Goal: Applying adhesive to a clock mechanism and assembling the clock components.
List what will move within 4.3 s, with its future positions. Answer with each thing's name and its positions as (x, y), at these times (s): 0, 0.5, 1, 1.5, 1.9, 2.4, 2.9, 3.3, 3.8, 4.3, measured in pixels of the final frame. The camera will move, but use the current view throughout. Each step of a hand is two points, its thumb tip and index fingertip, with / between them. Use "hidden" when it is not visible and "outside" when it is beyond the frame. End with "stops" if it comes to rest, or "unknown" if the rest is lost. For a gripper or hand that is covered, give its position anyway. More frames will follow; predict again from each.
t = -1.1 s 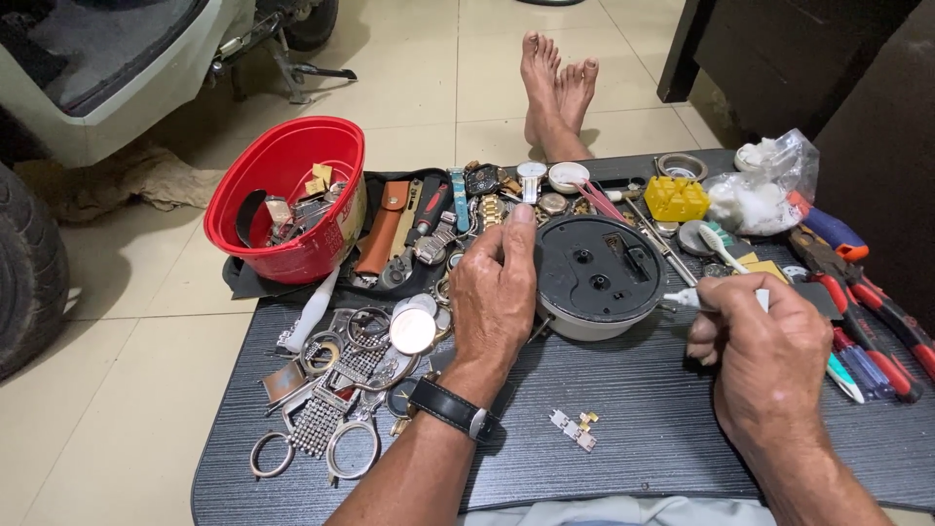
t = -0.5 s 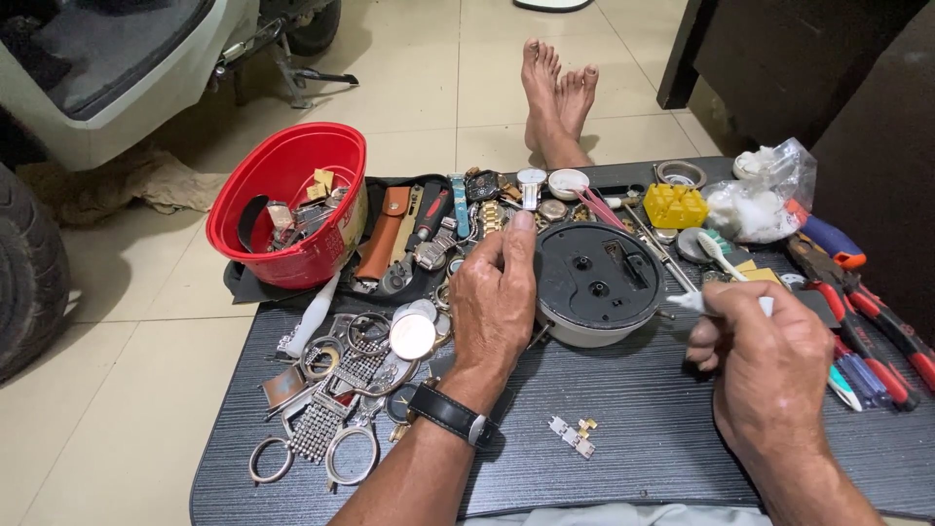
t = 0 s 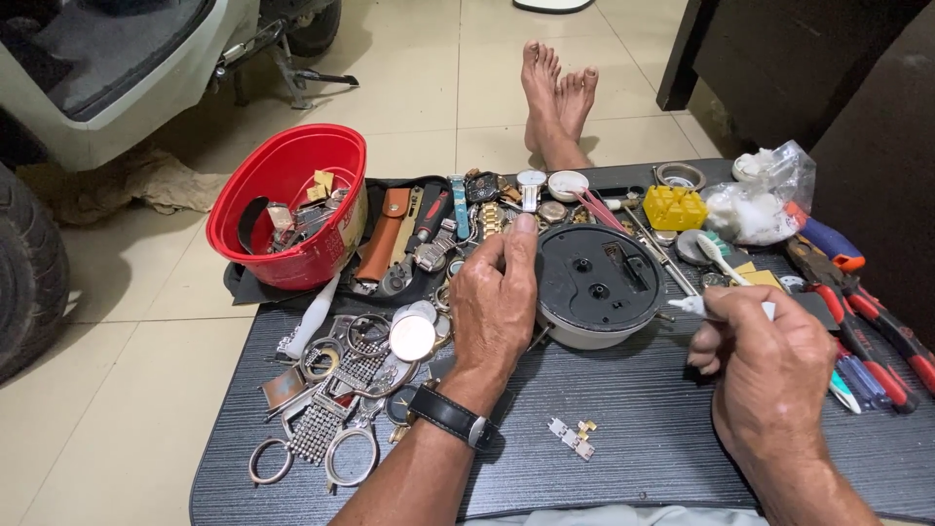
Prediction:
round white alarm clock with black back: (596, 285) (597, 282) (600, 275) (602, 274) (601, 274) (600, 271) (594, 266) (600, 258) (605, 262) (619, 259)
small white glue tube: (703, 305) (714, 272) (710, 286) (702, 292) (701, 297) (717, 258) (692, 257) (704, 255) (725, 232) (744, 198)
left hand: (526, 226)/(530, 277) (526, 226)/(536, 260) (537, 235)/(512, 227) (553, 244)/(518, 234) (557, 247)/(520, 237) (542, 242)/(523, 243) (627, 346)/(513, 210) (631, 306)/(518, 196) (633, 292)/(510, 210) (595, 245)/(582, 289)
right hand: (720, 295)/(712, 301) (737, 265)/(719, 268) (726, 278)/(720, 280) (720, 282)/(709, 289) (717, 287)/(711, 293) (729, 265)/(731, 236) (717, 265)/(696, 238) (730, 265)/(705, 238) (748, 249)/(725, 216) (758, 215)/(759, 176)

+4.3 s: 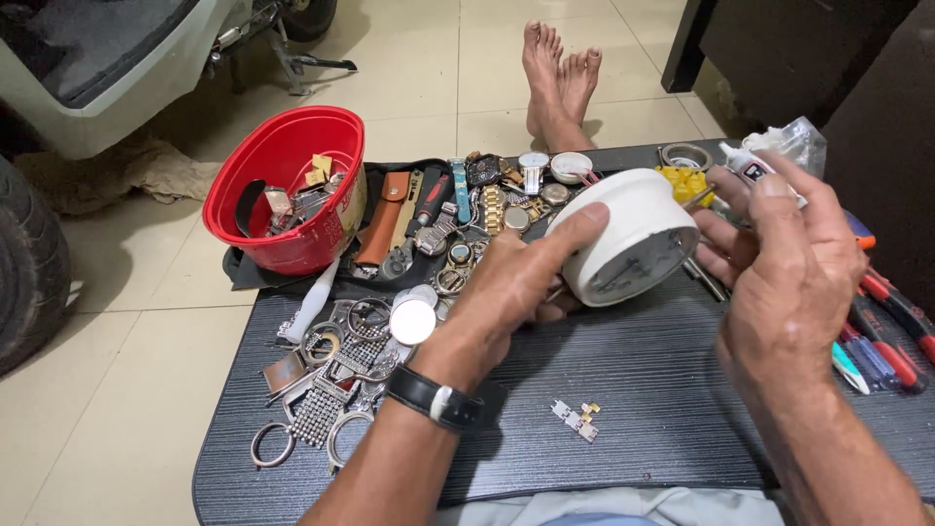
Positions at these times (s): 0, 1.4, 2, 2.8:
round white alarm clock with black back: (622, 237) (627, 259) (624, 266) (639, 273)
small white glue tube: (754, 171) (738, 219) (719, 234) (727, 259)
left hand: (598, 221)/(584, 269) (591, 255)/(559, 199) (657, 336)/(580, 220) (650, 278)/(635, 230)
right hand: (769, 189)/(770, 148) (765, 229)/(748, 206) (748, 238)/(727, 232) (754, 252)/(736, 260)

